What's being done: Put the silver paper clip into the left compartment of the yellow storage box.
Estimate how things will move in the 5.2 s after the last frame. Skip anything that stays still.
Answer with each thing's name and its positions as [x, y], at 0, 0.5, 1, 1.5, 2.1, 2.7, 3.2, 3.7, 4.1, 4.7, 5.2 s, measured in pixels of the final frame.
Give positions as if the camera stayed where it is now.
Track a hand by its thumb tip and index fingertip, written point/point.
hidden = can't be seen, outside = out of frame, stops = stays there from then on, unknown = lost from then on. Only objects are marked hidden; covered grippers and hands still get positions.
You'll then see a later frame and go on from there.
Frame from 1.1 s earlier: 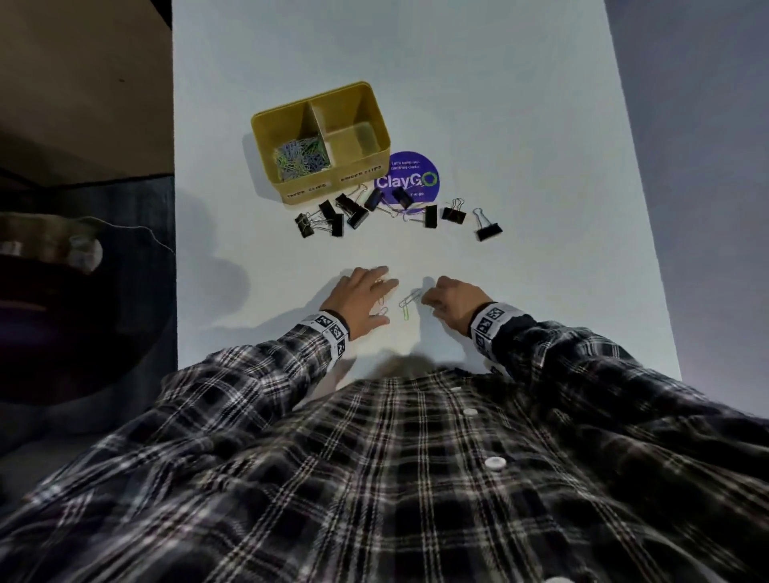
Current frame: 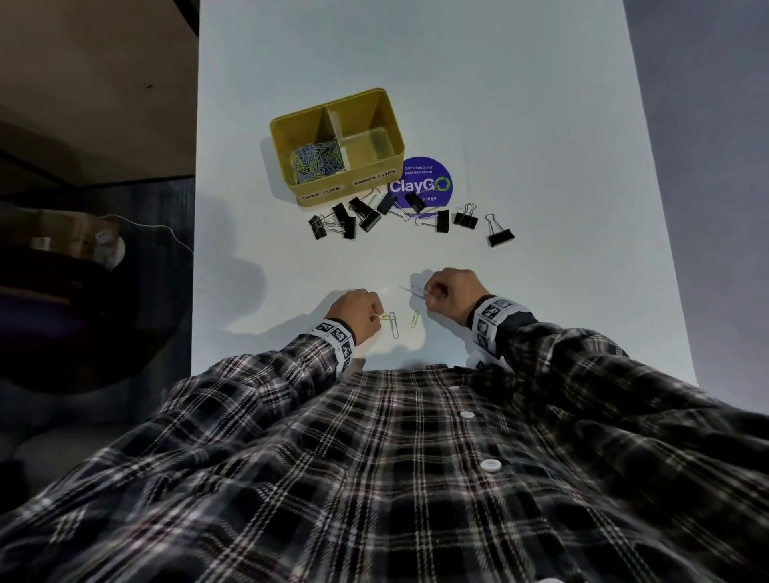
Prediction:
silver paper clip: [412, 292] [452, 268] hidden hidden hidden hidden hidden hidden hidden hidden hidden
silver paper clip: [394, 326] [394, 326] [394, 326] [400, 334] [395, 338] [401, 337] [468, 261] hidden hidden hidden hidden
yellow paper clip: [415, 320] [415, 320] [415, 320] [415, 320] [415, 320] [415, 320] [415, 320] [412, 322] [409, 323] [417, 282] hidden
bunch of paper clips: hidden [457, 285] [462, 289] hidden hidden [466, 298] [457, 276] [478, 275] [501, 237] [444, 290] [395, 222]
left hand: [374, 317]/[379, 313] [377, 320]/[376, 315] [411, 307]/[409, 299] [384, 329]/[385, 324] [373, 328]/[373, 329] [387, 339]/[383, 334] [445, 270]/[441, 267] [417, 319]/[430, 311] [410, 315]/[413, 314] [415, 277]/[412, 276] [318, 280]/[316, 267]
right hand: [434, 297]/[430, 297] [457, 274]/[449, 274] [453, 268]/[461, 284] [437, 287]/[446, 281] [435, 292]/[447, 297] [459, 282]/[452, 292] [448, 257]/[440, 271] [469, 259]/[472, 268] [493, 216]/[500, 231] [434, 269]/[429, 282] [393, 214]/[385, 210]

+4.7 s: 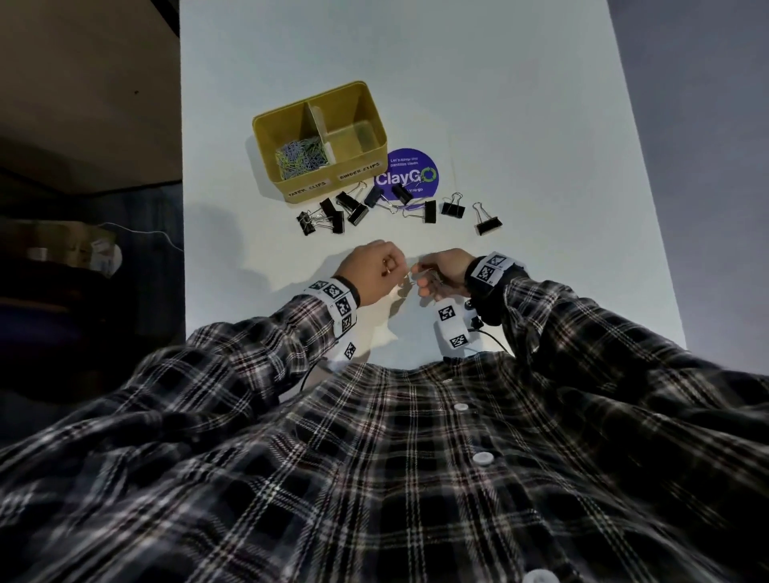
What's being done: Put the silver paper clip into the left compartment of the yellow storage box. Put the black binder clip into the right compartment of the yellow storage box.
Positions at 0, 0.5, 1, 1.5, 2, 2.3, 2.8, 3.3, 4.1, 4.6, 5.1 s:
bunch of paper clips: [433, 280] [380, 213] hidden hidden hidden hidden hidden hidden hidden hidden hidden
black binder clip: [328, 208] [328, 208] [328, 208] [328, 208] [328, 223] [335, 231] hidden hidden hidden hidden hidden
black binder clip: [338, 222] [338, 222] [338, 222] [338, 222] [338, 222] [338, 222] [348, 232] [361, 216] hidden hidden hidden
black binder clip: [358, 214] [358, 214] [358, 214] [358, 214] [358, 214] [358, 214] [358, 214] [358, 214] [359, 208] [366, 228] [348, 123]
black binder clip: [430, 212] [430, 212] [430, 212] [430, 212] [430, 212] [430, 212] [430, 212] [430, 212] [430, 212] [430, 215] [405, 130]
black binder clip: [453, 209] [453, 209] [453, 209] [453, 209] [453, 209] [453, 209] [453, 209] [450, 208] [365, 126] hidden hidden
black binder clip: [488, 225] [486, 222] [485, 220] [483, 217] hidden hidden hidden hidden [336, 120] hidden hidden
left hand: [403, 268]/[401, 267] [308, 275]/[305, 263] [289, 290]/[288, 270] [323, 235]/[318, 208] [317, 220]/[316, 218] [320, 212]/[326, 231] [336, 229]/[329, 227] [373, 226]/[354, 214] [358, 216]/[354, 197] [366, 231]/[360, 213] [360, 127]/[349, 112]
right hand: [422, 260]/[417, 272] [379, 206]/[370, 202] [299, 128]/[300, 124] [474, 222]/[487, 194] [475, 226]/[467, 198] [480, 224]/[483, 195] [474, 208]/[479, 204] [459, 211]/[460, 210] [355, 98]/[363, 100] [427, 226]/[425, 205] [389, 129]/[398, 131]

